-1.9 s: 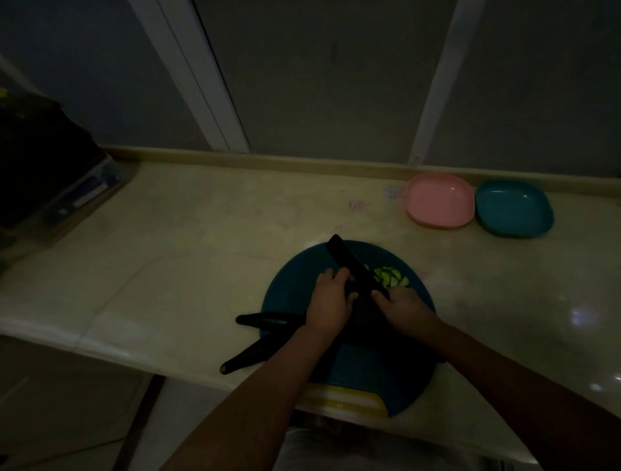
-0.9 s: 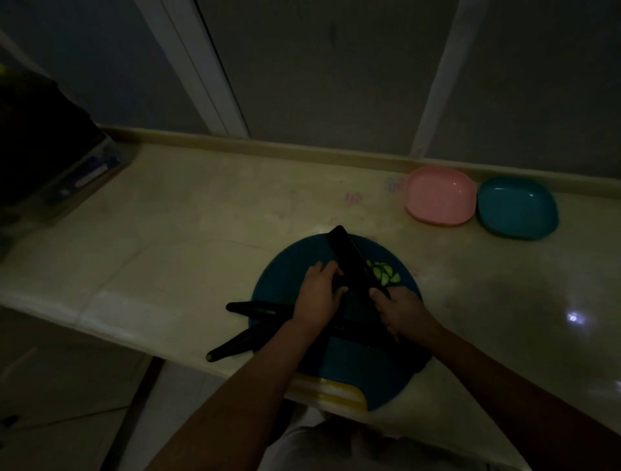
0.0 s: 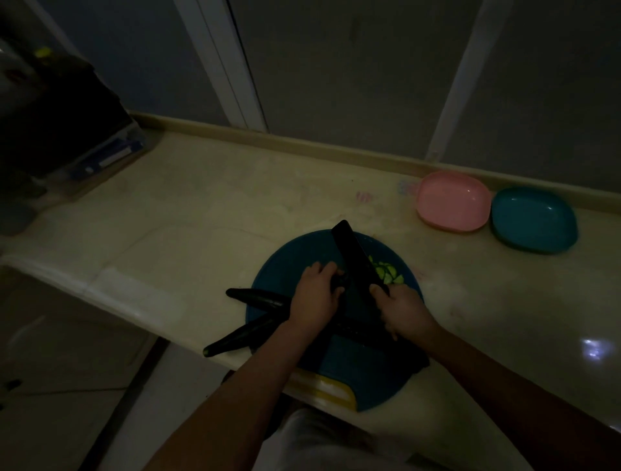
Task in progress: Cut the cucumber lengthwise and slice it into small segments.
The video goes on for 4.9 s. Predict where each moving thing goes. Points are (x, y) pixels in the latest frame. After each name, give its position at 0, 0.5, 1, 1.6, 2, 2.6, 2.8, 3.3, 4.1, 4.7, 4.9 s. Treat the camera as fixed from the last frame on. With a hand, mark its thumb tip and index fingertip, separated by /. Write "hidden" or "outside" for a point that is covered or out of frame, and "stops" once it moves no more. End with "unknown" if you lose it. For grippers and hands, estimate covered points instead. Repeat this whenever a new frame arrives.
black kitchen knife: (360, 262) (356, 264) (348, 266) (355, 266) (346, 269) (355, 269) (355, 270) (350, 267) (346, 270) (358, 268) (359, 267)
right hand: (371, 284)/(379, 308) (365, 285)/(375, 310) (359, 286)/(369, 311) (364, 288)/(374, 312) (357, 289)/(368, 316) (366, 291)/(377, 314) (365, 291)/(375, 315) (361, 286)/(372, 313) (353, 290)/(363, 309) (368, 289)/(380, 314) (367, 288)/(375, 312)

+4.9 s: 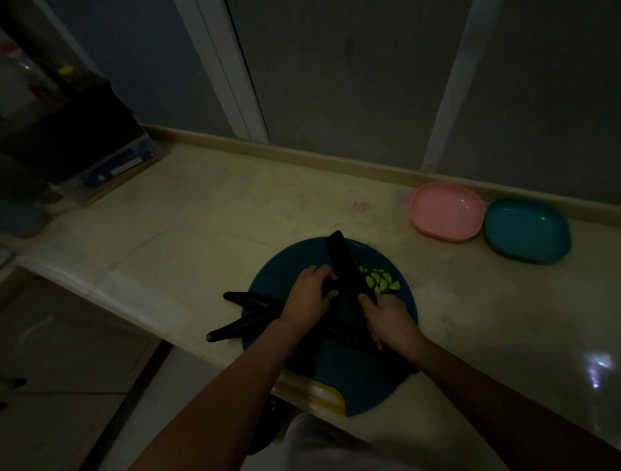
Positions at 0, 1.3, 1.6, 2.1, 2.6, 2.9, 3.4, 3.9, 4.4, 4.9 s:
black kitchen knife: (351, 272) (348, 268) (345, 269) (337, 271) (352, 265) (347, 270) (346, 273) stops
right hand: (359, 293)/(366, 317) (359, 289)/(370, 315) (357, 290)/(367, 316) (345, 291)/(352, 316) (364, 285)/(372, 309) (359, 289)/(368, 316) (359, 292)/(369, 320) (350, 293)/(358, 318) (357, 293)/(365, 320) (354, 294)/(363, 323)

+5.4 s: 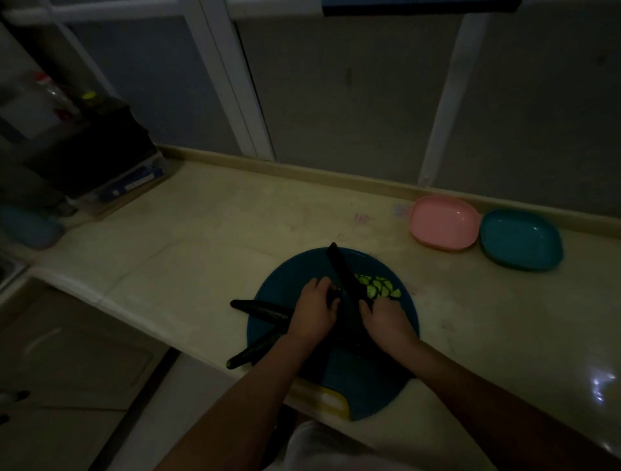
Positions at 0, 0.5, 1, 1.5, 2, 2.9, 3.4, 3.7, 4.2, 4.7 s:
black kitchen knife: (349, 280) (346, 283) (343, 285) (346, 285) (345, 283) (341, 286) (348, 289) (344, 289) stops
right hand: (360, 300)/(369, 324) (360, 304)/(372, 330) (355, 306)/(365, 333) (359, 306)/(371, 331) (360, 304)/(371, 329) (354, 308)/(367, 332) (361, 308)/(375, 333) (357, 309)/(370, 337) (352, 308)/(366, 336) (353, 309)/(365, 331)

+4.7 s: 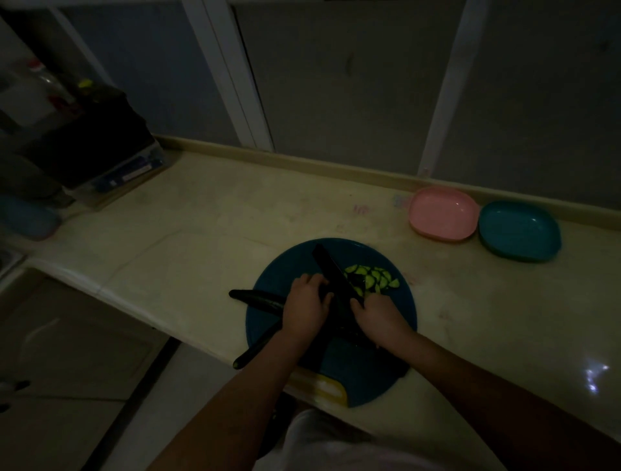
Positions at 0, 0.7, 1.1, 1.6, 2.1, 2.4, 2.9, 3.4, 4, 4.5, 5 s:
right hand: (352, 298)/(364, 320) (350, 300)/(362, 325) (344, 300)/(353, 322) (363, 297)/(376, 321) (361, 300)/(376, 325) (363, 300)/(378, 326) (362, 301)/(377, 327) (354, 302)/(365, 327) (360, 302)/(374, 329) stops

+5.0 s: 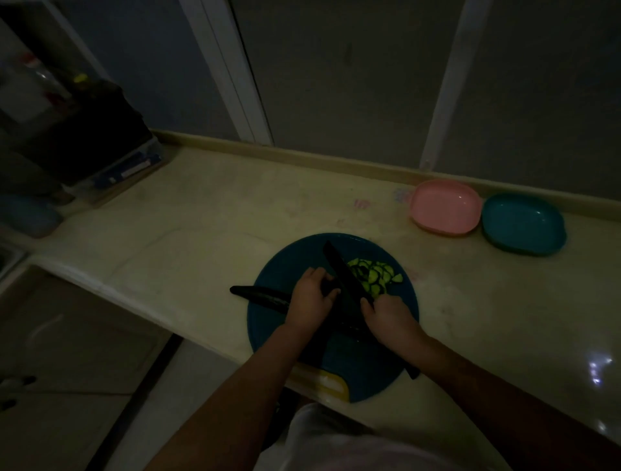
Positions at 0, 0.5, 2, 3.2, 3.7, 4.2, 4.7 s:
black kitchen knife: (347, 278) (343, 278) (338, 281) (334, 280) (338, 282) (335, 282) (341, 281)
right hand: (362, 298)/(375, 322) (359, 300)/(375, 325) (354, 301)/(369, 327) (349, 301)/(361, 324) (355, 304)/(370, 330) (352, 303)/(367, 328) (360, 300)/(374, 324)

